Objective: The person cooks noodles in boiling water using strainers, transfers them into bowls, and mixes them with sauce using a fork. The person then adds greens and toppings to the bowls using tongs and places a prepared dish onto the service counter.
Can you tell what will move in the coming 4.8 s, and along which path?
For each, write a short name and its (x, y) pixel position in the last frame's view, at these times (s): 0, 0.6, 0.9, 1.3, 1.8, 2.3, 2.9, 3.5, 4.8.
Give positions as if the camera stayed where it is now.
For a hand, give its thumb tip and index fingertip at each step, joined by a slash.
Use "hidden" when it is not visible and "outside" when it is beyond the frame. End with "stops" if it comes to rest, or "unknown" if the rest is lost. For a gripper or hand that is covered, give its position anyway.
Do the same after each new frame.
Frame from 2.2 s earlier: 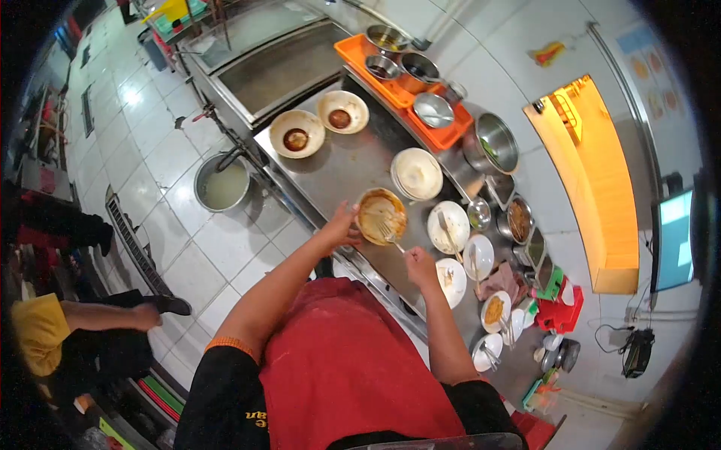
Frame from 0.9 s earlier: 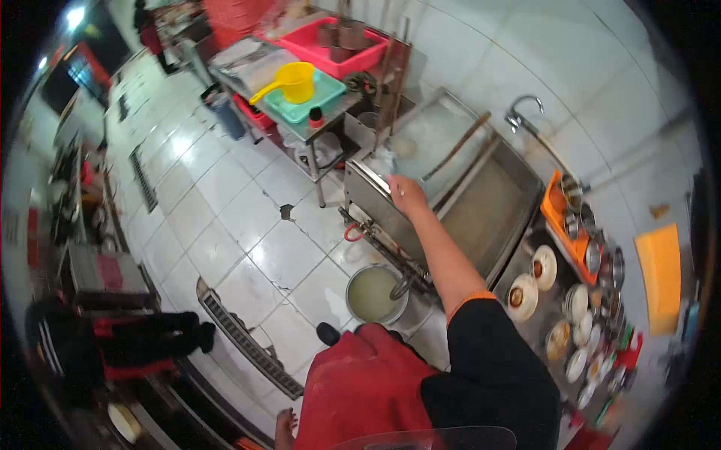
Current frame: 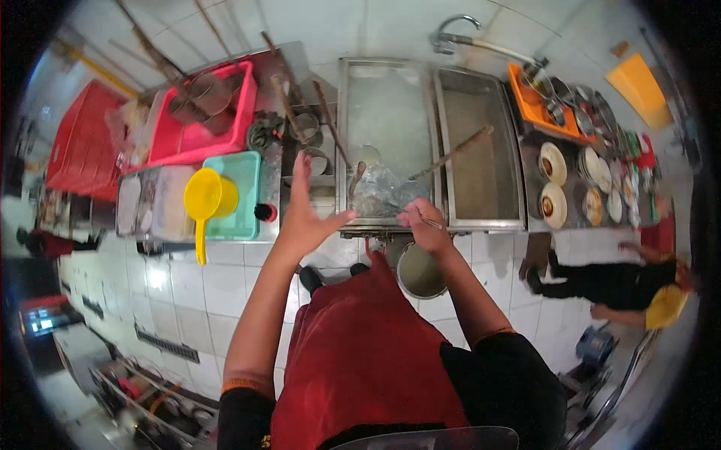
wooden-handled noodle strainer: (366, 159) (371, 166) (405, 172) (416, 169) (419, 165) (421, 164) (414, 162) (409, 159) (408, 150)
wooden-handled noodle strainer: (365, 202) (369, 201) (395, 207) (407, 201) (412, 196) (406, 190) (396, 189) (393, 186) (405, 182)
long thin metal stirring rod: (419, 217) (409, 242) (397, 245) (400, 243) (406, 233) (410, 241) (404, 225) (418, 198) (415, 193)
left hand: (351, 209)/(300, 151) (371, 137)/(359, 158) (382, 145)/(370, 171) (387, 146)/(378, 167) (393, 134)/(378, 155) (392, 126)/(377, 148) (393, 142)/(373, 161) (390, 150)/(371, 171) (383, 105)/(371, 125)
right hand: (405, 208)/(405, 213) (418, 237)/(414, 244) (395, 237)/(400, 237) (399, 232)/(403, 233) (404, 221)/(409, 222) (404, 229)/(408, 228) (401, 213)/(404, 215) (414, 186)/(416, 191) (409, 185)/(414, 186)

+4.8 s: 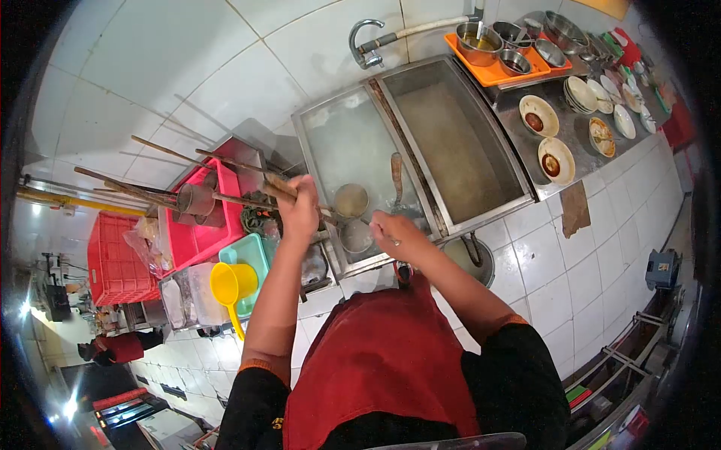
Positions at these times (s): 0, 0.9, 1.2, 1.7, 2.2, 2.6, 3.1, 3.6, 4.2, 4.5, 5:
wooden-handled noodle strainer: (349, 201) (383, 141) (388, 106) (450, 82) (491, 114) (496, 127) (508, 129) (508, 133) (510, 146) (514, 149) (544, 131)
wooden-handled noodle strainer: (355, 235) (381, 177) (393, 148) (454, 117) (485, 141) (483, 150) (495, 149) (493, 151) (493, 163) (497, 166) (529, 148)
long thin metal stirring rod: (383, 231) (505, 271) (535, 245) (555, 244) (541, 217) (495, 197) (481, 195) (495, 204) (488, 185) (482, 191) (506, 217)
left hand: (307, 173)/(307, 195) (309, 85)/(301, 103) (275, 38)/(270, 63) outside/(366, 11) (466, 54)/(457, 72) (488, 96)/(474, 106) (503, 117)/(486, 122) (498, 116)/(485, 120) (495, 127)/(487, 133) (497, 125)/(479, 129) (526, 110)/(497, 107)
right hand: (374, 226)/(380, 224) (518, 262)/(513, 269) (561, 257)/(553, 261) (579, 260)/(571, 263) (558, 223)/(551, 230) (495, 177)/(498, 182) (484, 187)/(488, 189) (495, 193)/(498, 192) (491, 180)/(498, 180) (486, 192)/(493, 194) (512, 239)/(512, 232)

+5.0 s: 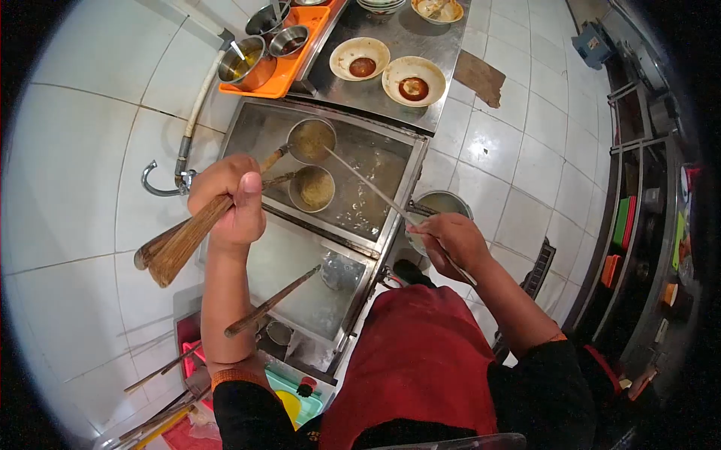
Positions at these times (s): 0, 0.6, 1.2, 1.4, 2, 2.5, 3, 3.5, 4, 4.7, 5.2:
wooden-handled noodle strainer: (310, 141) (291, 125) (373, 161) (407, 176) (385, 165) (396, 196) (368, 205) (353, 124) (388, 87) (324, 44) (318, 60)
wooden-handled noodle strainer: (311, 189) (294, 183) (367, 232) (366, 237) (344, 222) (349, 246) (336, 270) (368, 192) (378, 158) (345, 74) (355, 68)
long thin metal stirring rod: (400, 211) (385, 295) (367, 317) stops
left hand: (253, 168)/(236, 195) (232, 159)/(196, 203) (354, 223)/(325, 270) (414, 286)/(406, 295) (444, 309)/(443, 317) (391, 368)/(377, 364) (480, 378)/(480, 378) (425, 247)/(434, 239) (420, 156)/(414, 154) (433, 74)/(421, 85) (432, 67)/(427, 74)
right hand: (423, 233)/(414, 229) (387, 310)/(389, 305) (386, 225)/(369, 226) (373, 188)/(342, 234) (344, 232)/(350, 246) (368, 240)/(368, 248) (365, 249)/(349, 250) (425, 158)/(407, 176) (466, 118)/(456, 128) (386, 11)/(391, 17) (382, 23)/(388, 24)

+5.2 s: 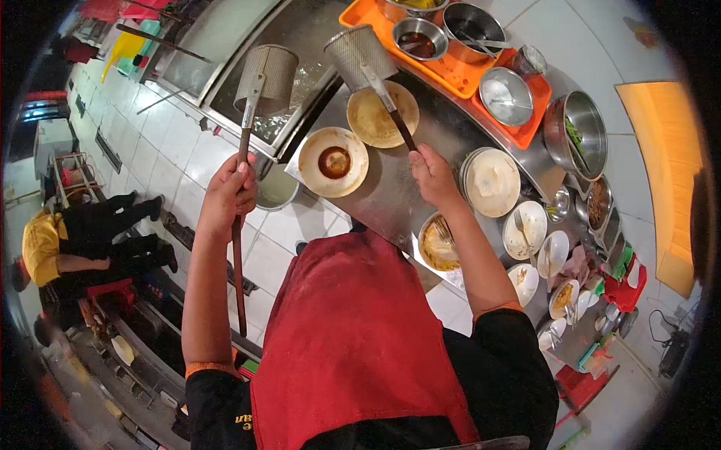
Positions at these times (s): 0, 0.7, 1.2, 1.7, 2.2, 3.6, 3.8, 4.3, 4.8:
wooden-handled noodle strainer: (362, 61) (395, 52) (384, 43) (318, 35) (270, 94) hidden hidden (292, 88) (292, 88)
wooden-handled noodle strainer: (266, 82) (336, 127) (364, 123) (257, 90) (243, 102) hidden hidden (248, 92) (248, 92)
metal fork: (549, 259) hidden hidden hidden hidden (561, 273) (556, 260) (435, 203) (345, 172)
left hand: (246, 160)/(254, 157) (302, 203)/(307, 216) (317, 202)/(322, 214) (232, 156)/(237, 169) (205, 112)/(209, 108) (303, 245)/(309, 231) (310, 239)/(307, 220) (319, 179)/(326, 171) (313, 177)/(299, 153)
right hand: (411, 151)/(415, 160) (435, 151)/(433, 165) (427, 146)/(425, 161) (355, 115)/(361, 121) (259, 85)/(258, 78) (554, 276)/(553, 279) (549, 268)/(551, 272) (459, 208)/(458, 205) (361, 174)/(363, 170)

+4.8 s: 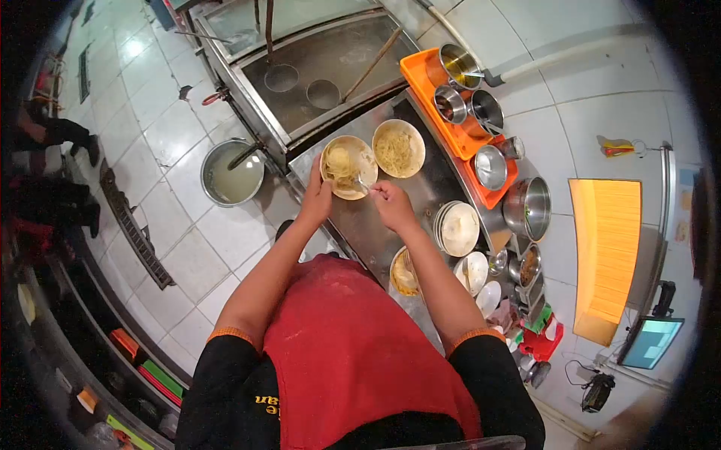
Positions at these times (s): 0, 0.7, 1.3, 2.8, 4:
cream noodle mixing bowl: (348, 168) (386, 200) (449, 255) (490, 359) (489, 341)
metal fork: (363, 183) (422, 226) (471, 303) (494, 380) (493, 379)
left hand: (327, 178)/(320, 152) (365, 165)/(378, 175) (454, 224)/(456, 232) (504, 343)/(497, 330) (499, 327)/(496, 318)
right hand: (372, 190)/(372, 187) (434, 242)/(433, 245) (474, 321)/(472, 327) (494, 384)/(491, 388) (494, 384)/(492, 389)

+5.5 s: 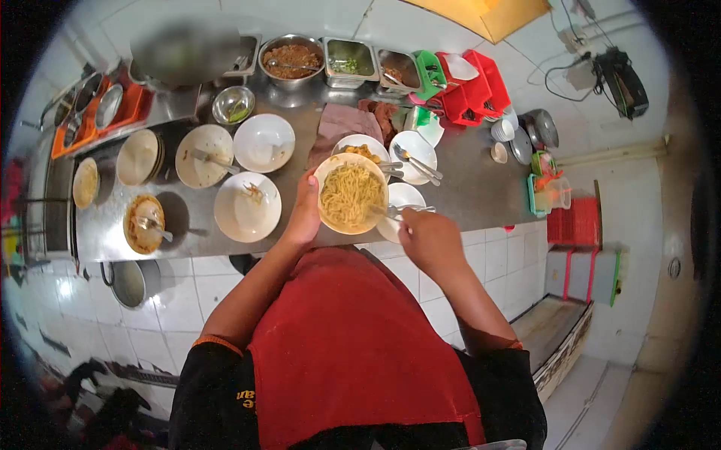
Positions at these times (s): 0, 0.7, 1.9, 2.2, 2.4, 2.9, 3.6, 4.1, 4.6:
cream noodle mixing bowl: (350, 193) (343, 188) (388, 202) (395, 208) (388, 204) (406, 217) (413, 197) (418, 186) (268, 183)
metal fork: (386, 214) (400, 205) (403, 210) (415, 216) (437, 220) (427, 228) (427, 232) (437, 215) (431, 196)
left hand: (305, 172)/(324, 167) (308, 170)/(314, 160) (356, 175)/(366, 175) (368, 180)/(376, 182) (367, 180)/(377, 182) (387, 188)/(392, 191) (418, 187)/(403, 163) (421, 169)/(406, 150) (219, 183)/(232, 175)
right hand: (407, 217)/(414, 222) (418, 203)/(425, 206) (419, 212)/(423, 217) (431, 223)/(433, 226) (447, 229)/(450, 232) (439, 229)/(441, 234) (434, 237)/(433, 240) (445, 225)/(445, 226) (443, 196)/(449, 199)

